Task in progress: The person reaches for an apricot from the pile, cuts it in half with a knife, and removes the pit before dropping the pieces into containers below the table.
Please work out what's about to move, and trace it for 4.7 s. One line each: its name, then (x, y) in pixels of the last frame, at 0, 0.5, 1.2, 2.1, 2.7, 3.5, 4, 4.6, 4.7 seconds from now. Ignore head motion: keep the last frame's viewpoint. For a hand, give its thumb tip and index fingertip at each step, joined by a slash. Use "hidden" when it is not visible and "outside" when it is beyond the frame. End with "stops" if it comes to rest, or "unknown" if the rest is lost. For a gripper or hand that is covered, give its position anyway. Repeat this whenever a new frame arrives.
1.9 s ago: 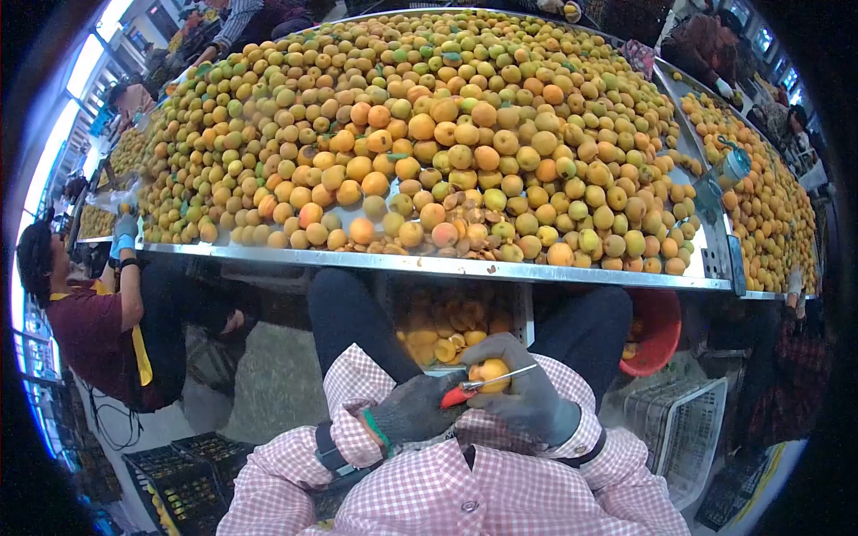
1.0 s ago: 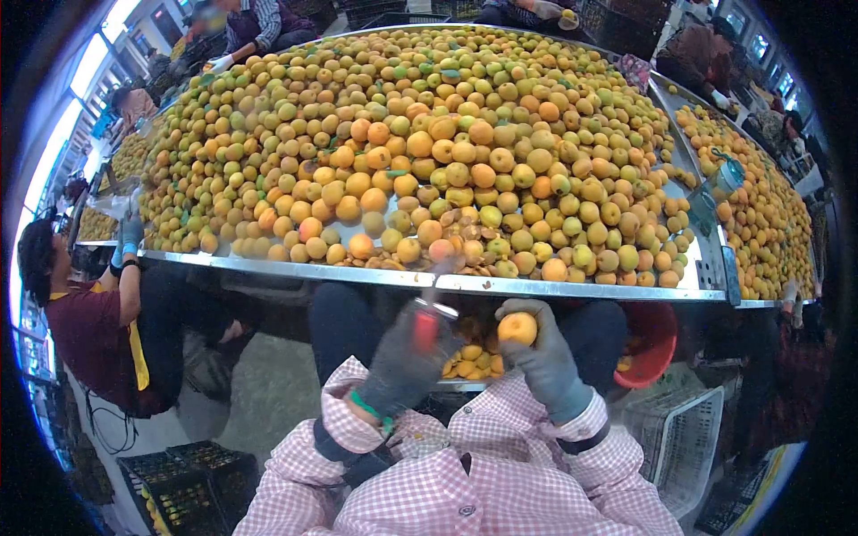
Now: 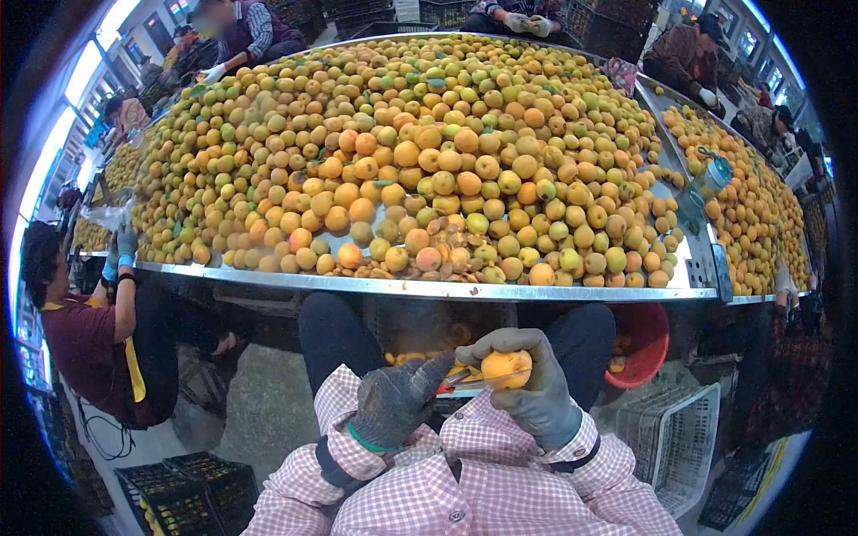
red-handled knife with curved blade: (453, 382) (461, 369) (461, 356) (456, 346) (461, 354) (456, 356) (423, 350) (460, 374) (443, 364)
yellow-orange apricot: (507, 368) (498, 362) (489, 337) (480, 324) (480, 329) (472, 336) (500, 318) (471, 380) (471, 380)
left hand: (444, 395)/(448, 353) (445, 385)/(450, 348) (467, 386)/(454, 353) (460, 376)/(452, 345) (467, 383)/(454, 351) (455, 372)/(446, 342) (442, 380)/(426, 351) (477, 414)/(473, 356) (478, 412)/(473, 353)
right hand: (496, 400)/(495, 343) (483, 388)/(491, 334) (500, 355)/(477, 310) (464, 348)/(470, 300) (479, 340)/(464, 318) (463, 346)/(462, 316) (519, 309)/(486, 313) (472, 358)/(462, 356) (470, 360)/(464, 352)

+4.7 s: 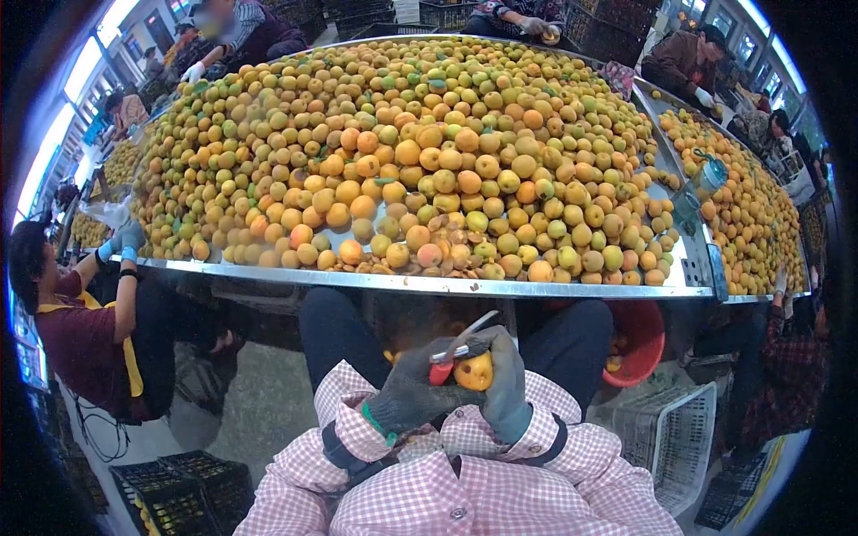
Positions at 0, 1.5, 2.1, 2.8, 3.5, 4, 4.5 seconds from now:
red-handled knife with curved blade: (446, 355) (420, 316) (339, 274) (340, 285) (405, 317) (388, 307) (410, 287)
yellow-orange apricot: (473, 371) (490, 353) (457, 359) (453, 373) (448, 390) (461, 401) (467, 399)
left hand: (481, 403)/(476, 344) (446, 350)/(448, 329) (366, 289)/(376, 296) (361, 297)/(363, 305) (431, 341)/(430, 352) (434, 336)/(431, 346) (431, 300)/(456, 294)
right hand: (472, 351)/(467, 344) (507, 314)/(472, 330) (457, 354)/(453, 345) (413, 368)/(416, 367) (440, 374)/(424, 380) (465, 373)/(439, 384) (463, 372)/(446, 377)

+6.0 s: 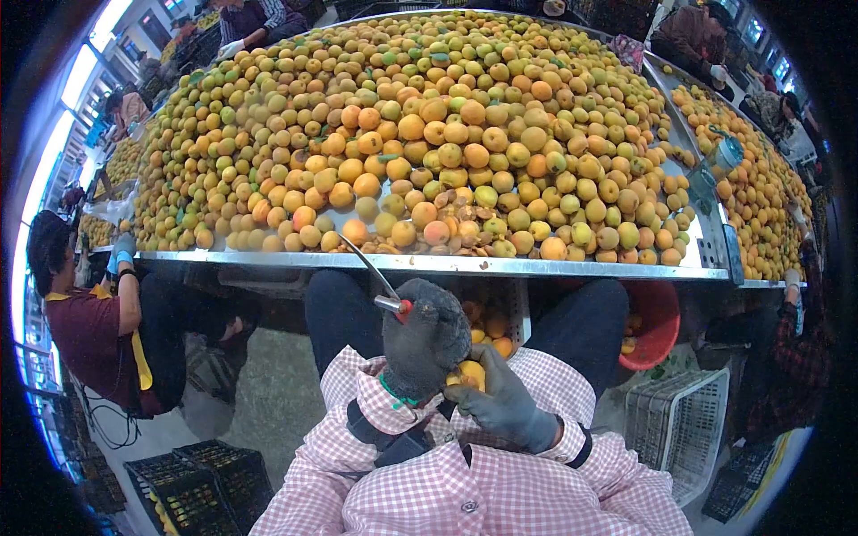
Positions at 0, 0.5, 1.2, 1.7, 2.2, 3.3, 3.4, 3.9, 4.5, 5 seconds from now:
red-handled knife with curved blade: (398, 304) (393, 311) (390, 309) (394, 305) (391, 303) (406, 291) (413, 297) (408, 281) (323, 272) (344, 283)
yellow-orange apricot: (468, 377) (471, 375) (470, 375) (469, 377) (472, 368) (469, 367) (471, 371) (469, 365) (462, 242) hidden
left hand: (417, 303)/(446, 307) (420, 299)/(436, 303) (427, 299)/(435, 305) (427, 295)/(441, 308) (430, 298)/(437, 298) (434, 293)/(449, 300) (444, 302)/(458, 304) (442, 281)/(450, 288) (341, 264)/(353, 284) (361, 280)/(373, 286)
right hand: (448, 392)/(455, 360) (454, 388)/(464, 357) (452, 385)/(463, 351) (452, 391)/(462, 350) (458, 379)/(465, 344) (451, 383)/(459, 346) (452, 384)/(459, 347) (440, 383)/(446, 339) (463, 223)/(456, 236) (452, 263)/(454, 249)

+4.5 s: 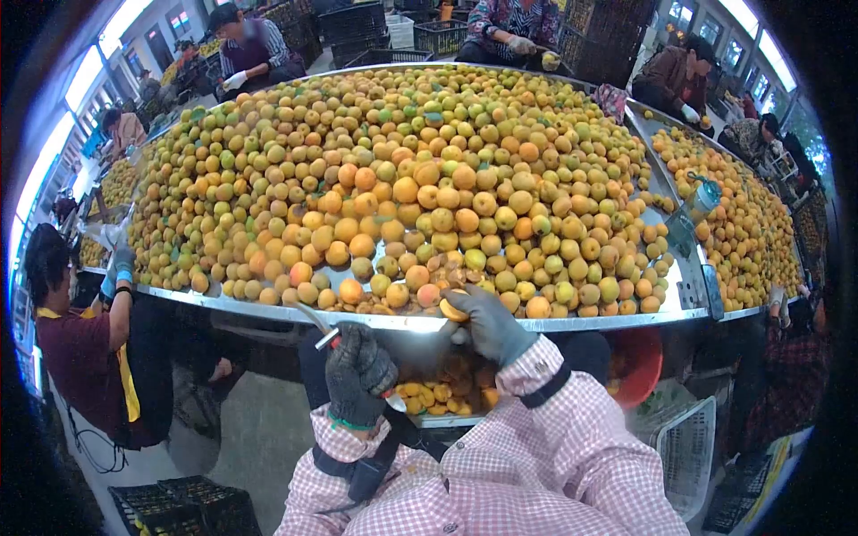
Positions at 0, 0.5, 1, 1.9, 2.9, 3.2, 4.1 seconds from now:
red-handled knife with curved blade: (331, 336) (346, 343) (368, 348) (452, 392) (456, 417) (457, 417) (426, 372)
orange apricot: (466, 218) (466, 218) (461, 226) (489, 401) (483, 415) (481, 418) (514, 379)
left hand: (347, 330)/(359, 349) (362, 341)/(373, 347) (394, 350)/(395, 356) (471, 416)/(469, 402) (464, 435)/(452, 411) (465, 434)/(457, 409) (458, 398)/(441, 353)
right hand: (456, 290)/(449, 300) (447, 328)/(449, 315) (460, 226)/(458, 217) (483, 410)/(478, 380) (465, 438)/(473, 395) (466, 440)/(470, 400) (520, 390)/(511, 355)

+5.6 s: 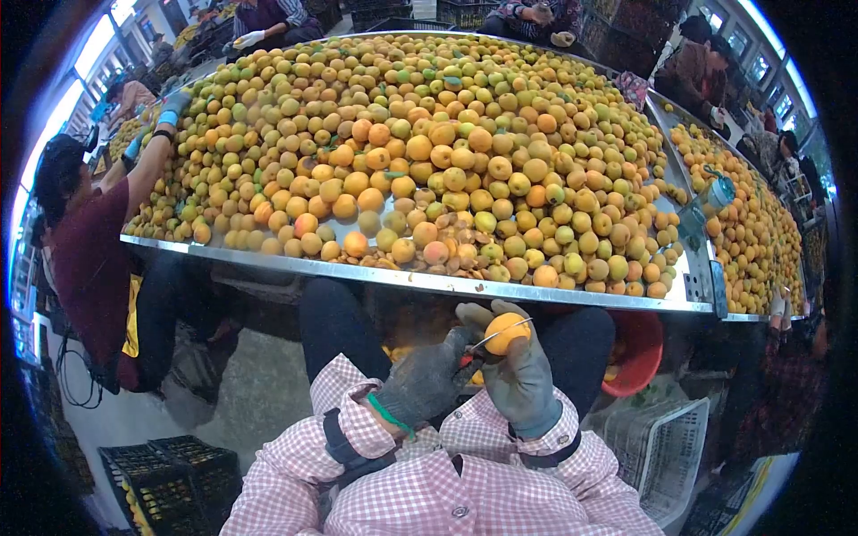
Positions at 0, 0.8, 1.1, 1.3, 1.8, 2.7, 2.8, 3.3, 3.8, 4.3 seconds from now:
red-handled knife with curved blade: (471, 351) (466, 341) (464, 344) (463, 340) (465, 338) (466, 372) (472, 388) (471, 355) (389, 295) (428, 326)
orange apricot: (507, 334) (501, 319) (500, 325) (495, 323) (494, 322) (478, 383) (476, 397) (482, 357) (492, 345) (456, 342)
left hand: (477, 370)/(467, 341) (469, 355)/(455, 327) (460, 357)/(451, 333) (458, 352)/(456, 323) (450, 346)/(450, 324) (485, 406)/(492, 338) (480, 409)/(496, 358) (493, 378)/(479, 338) (389, 293)/(424, 321) (446, 337)/(439, 319)
right hand: (512, 346)/(496, 309) (495, 338)/(497, 296) (487, 344)/(499, 298) (504, 329)/(486, 303) (494, 322)/(489, 304) (486, 347)/(460, 350) (471, 362)/(452, 358) (502, 328)/(482, 344) (503, 311)/(479, 333) (463, 339)/(445, 334)

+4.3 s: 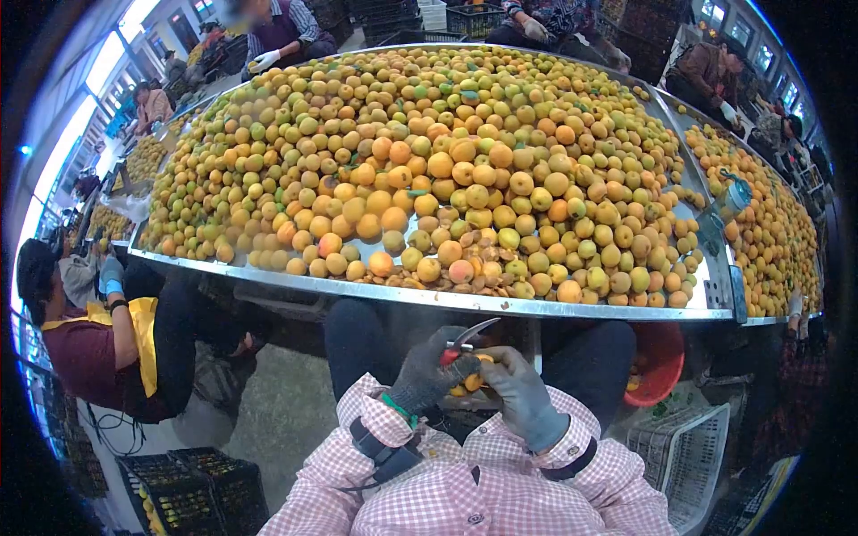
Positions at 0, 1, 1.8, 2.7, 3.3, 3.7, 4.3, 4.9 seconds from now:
red-handled knife with curved blade: (456, 346) (404, 327) (424, 346) (438, 365) (420, 372) (419, 351) (438, 278) (365, 262)
orange apricot: (483, 362) (489, 403) (489, 411) (487, 416) (490, 418) (487, 410) (489, 360) hidden
left hand: (473, 357)/(466, 339) (418, 326)/(427, 324) (471, 364)/(474, 363) (480, 368)/(488, 368) (457, 380)/(462, 362) (460, 345)/(464, 346) (469, 267)/(477, 281) (380, 248)/(389, 255)
right hand: (490, 358)/(472, 353) (473, 410)/(471, 394) (473, 421)/(472, 400) (471, 429)/(465, 410) (472, 433)/(473, 402) (469, 420)/(474, 392) (467, 370)/(480, 332) (498, 250)/(512, 247)

